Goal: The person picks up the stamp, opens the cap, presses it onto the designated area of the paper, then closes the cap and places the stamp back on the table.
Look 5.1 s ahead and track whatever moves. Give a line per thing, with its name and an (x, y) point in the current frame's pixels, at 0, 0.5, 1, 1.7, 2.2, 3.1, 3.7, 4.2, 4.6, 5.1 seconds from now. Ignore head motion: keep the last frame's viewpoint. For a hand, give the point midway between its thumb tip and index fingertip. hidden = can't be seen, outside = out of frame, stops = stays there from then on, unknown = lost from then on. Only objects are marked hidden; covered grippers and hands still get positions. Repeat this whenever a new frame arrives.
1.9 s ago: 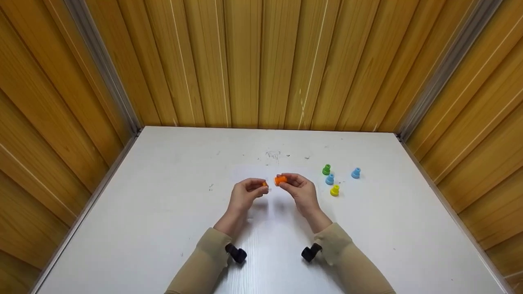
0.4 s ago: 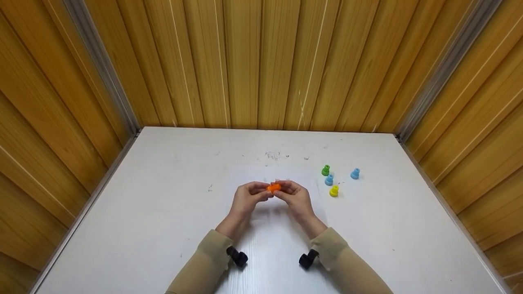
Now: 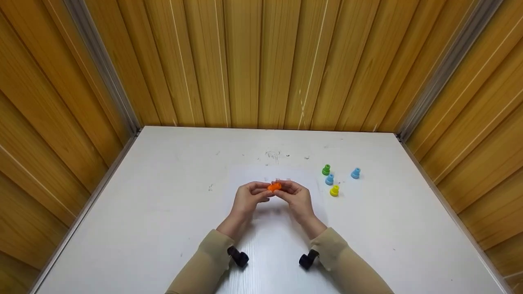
orange stamp: (276, 187) (276, 187) (281, 184) (316, 186) (337, 194) (340, 202) stops
left hand: (276, 191) (276, 191) (263, 192) (254, 200) unknown
right hand: (279, 189) (280, 189) (286, 186) (320, 187) (342, 196) (344, 205) (364, 178) (365, 173) (361, 173) (359, 174)

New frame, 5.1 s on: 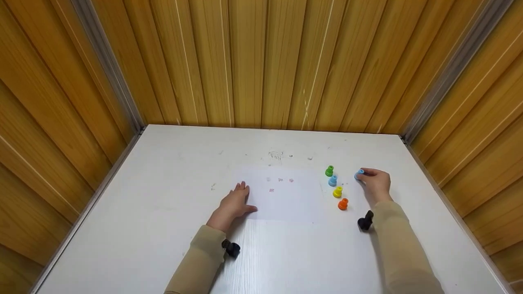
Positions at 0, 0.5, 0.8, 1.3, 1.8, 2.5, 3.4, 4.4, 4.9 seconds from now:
light blue stamp: (360, 174) (361, 171) (366, 167) (356, 163) (321, 173) (287, 188) (284, 190) (289, 183) (287, 187)
light blue stamp cap: hidden hidden hidden hidden hidden hidden (279, 192) (258, 180) (259, 181)
left hand: (257, 200) (256, 201) (257, 201) (259, 198) (272, 191) (285, 191) (285, 193) (264, 182) (265, 184)
right hand: (363, 176) (367, 172) (370, 167) (361, 163) (326, 173) (292, 188) (289, 191) (292, 186) (290, 191)

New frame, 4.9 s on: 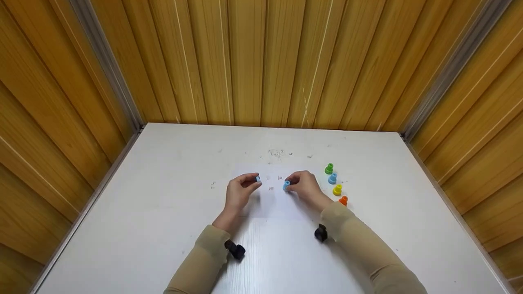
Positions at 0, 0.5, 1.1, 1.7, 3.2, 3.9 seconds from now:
light blue stamp cap: (258, 179) (258, 179) (256, 179) (258, 178) (273, 185) hidden
left hand: (264, 182) (264, 182) (263, 182) (263, 181) (279, 188) unknown

